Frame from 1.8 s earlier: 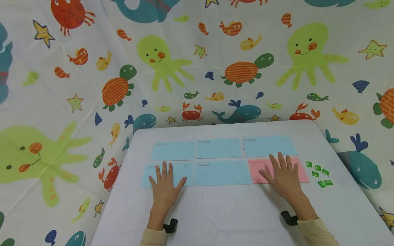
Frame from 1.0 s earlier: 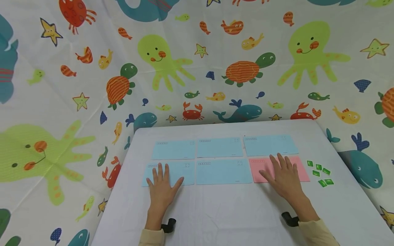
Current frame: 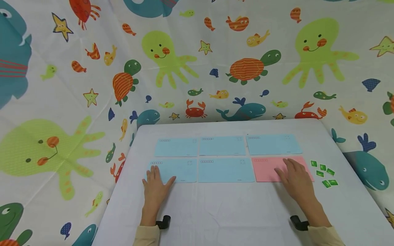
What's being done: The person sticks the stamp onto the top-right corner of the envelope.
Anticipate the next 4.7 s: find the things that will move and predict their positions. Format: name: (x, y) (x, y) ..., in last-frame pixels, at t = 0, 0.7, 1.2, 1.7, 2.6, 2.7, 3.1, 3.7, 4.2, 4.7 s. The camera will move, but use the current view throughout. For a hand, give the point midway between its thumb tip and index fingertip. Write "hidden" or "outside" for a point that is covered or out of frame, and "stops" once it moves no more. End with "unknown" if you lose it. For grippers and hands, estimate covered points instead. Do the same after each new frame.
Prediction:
left hand: (160, 173) (151, 177) (150, 179) stops
right hand: (278, 166) (287, 172) (292, 175) (305, 176) (330, 177) (331, 177) (337, 180) (328, 183) (328, 183) (339, 180)

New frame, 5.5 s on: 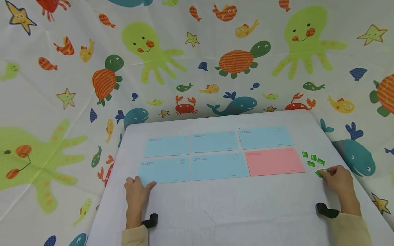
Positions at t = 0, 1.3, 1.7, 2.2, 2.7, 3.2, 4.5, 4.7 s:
small green stamp: (325, 171) (326, 171) (324, 170) (321, 168) (318, 166) (313, 163) (299, 162) (296, 161)
right hand: (325, 173) (331, 172) (329, 169) (326, 167) (322, 166) (314, 163) (301, 161) (298, 161)

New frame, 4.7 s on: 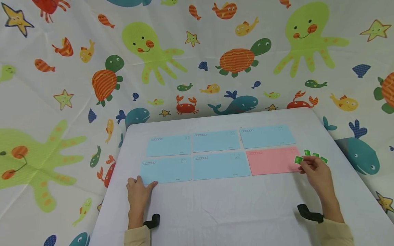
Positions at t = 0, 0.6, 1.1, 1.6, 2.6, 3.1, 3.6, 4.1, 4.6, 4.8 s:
small green stamp: (299, 160) (294, 160) (291, 159) (290, 159) (285, 159) (278, 159) (275, 159) (273, 158) (269, 157) (268, 156)
right hand: (300, 160) (296, 160) (293, 160) (292, 160) (287, 158) (279, 157) (276, 159) (273, 158) (269, 158) (267, 158)

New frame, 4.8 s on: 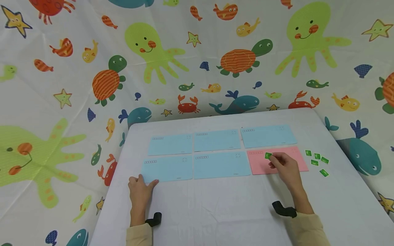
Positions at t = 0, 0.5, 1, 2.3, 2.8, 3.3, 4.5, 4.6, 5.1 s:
small green stamp: (268, 156) (264, 155) (261, 155) (250, 156) (246, 156) (243, 156) (230, 157) (229, 157) (223, 156)
right hand: (268, 157) (264, 157) (260, 155) (249, 156) (245, 156) (241, 156) (229, 156) (229, 156) (223, 155)

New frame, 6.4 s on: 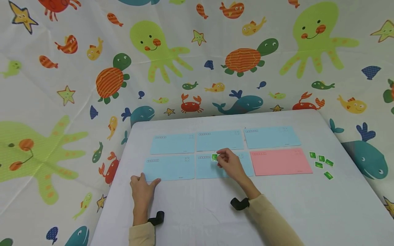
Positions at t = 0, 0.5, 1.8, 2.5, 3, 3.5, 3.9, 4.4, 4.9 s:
small green stamp: (215, 157) (211, 157) (203, 158) (194, 156) (190, 157) (191, 158) (188, 159) (186, 161) (185, 161)
right hand: (214, 156) (210, 157) (201, 156) (192, 155) (189, 155) (189, 156) (186, 157) (185, 158) (183, 158)

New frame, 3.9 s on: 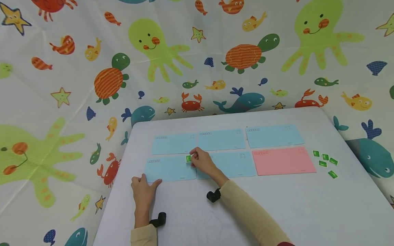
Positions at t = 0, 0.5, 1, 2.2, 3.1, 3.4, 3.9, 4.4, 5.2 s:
right hand: (187, 156) (185, 158) (184, 158) (181, 159) stops

